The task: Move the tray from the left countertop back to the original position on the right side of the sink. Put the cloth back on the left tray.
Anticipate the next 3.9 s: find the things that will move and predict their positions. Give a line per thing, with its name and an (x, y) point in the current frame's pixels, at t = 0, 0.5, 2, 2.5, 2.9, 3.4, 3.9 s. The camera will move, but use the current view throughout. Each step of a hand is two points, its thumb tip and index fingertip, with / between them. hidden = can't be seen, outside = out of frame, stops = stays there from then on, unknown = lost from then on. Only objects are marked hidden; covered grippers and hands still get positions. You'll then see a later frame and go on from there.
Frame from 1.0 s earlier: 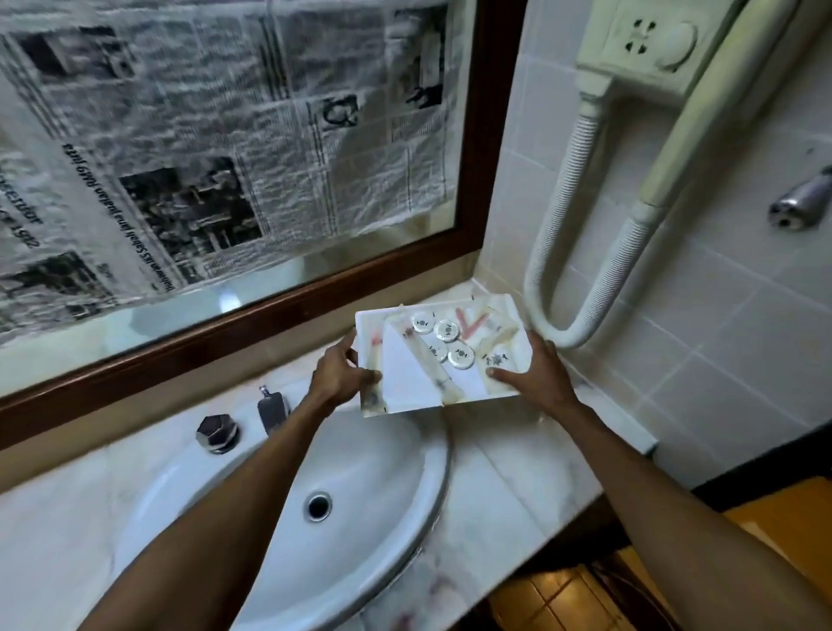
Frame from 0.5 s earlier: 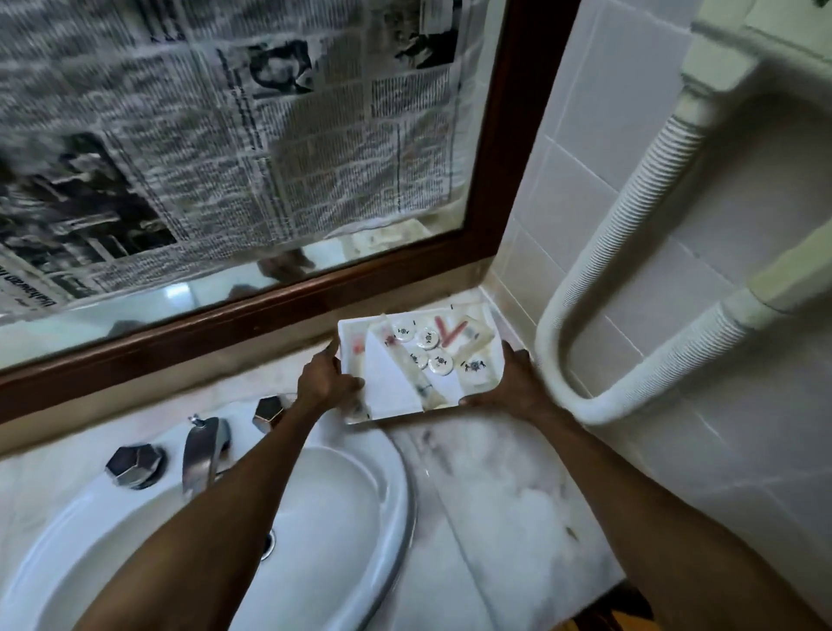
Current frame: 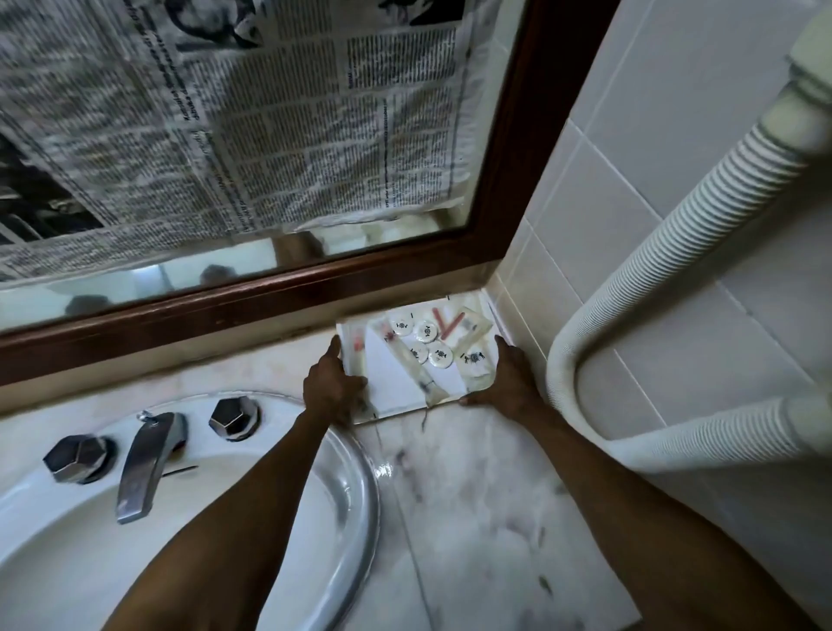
left hand: (364, 382)/(338, 341) (375, 364)/(344, 337) outside outside outside outside outside
right hand: (452, 405)/(497, 341) (472, 386)/(492, 340) outside outside outside outside outside

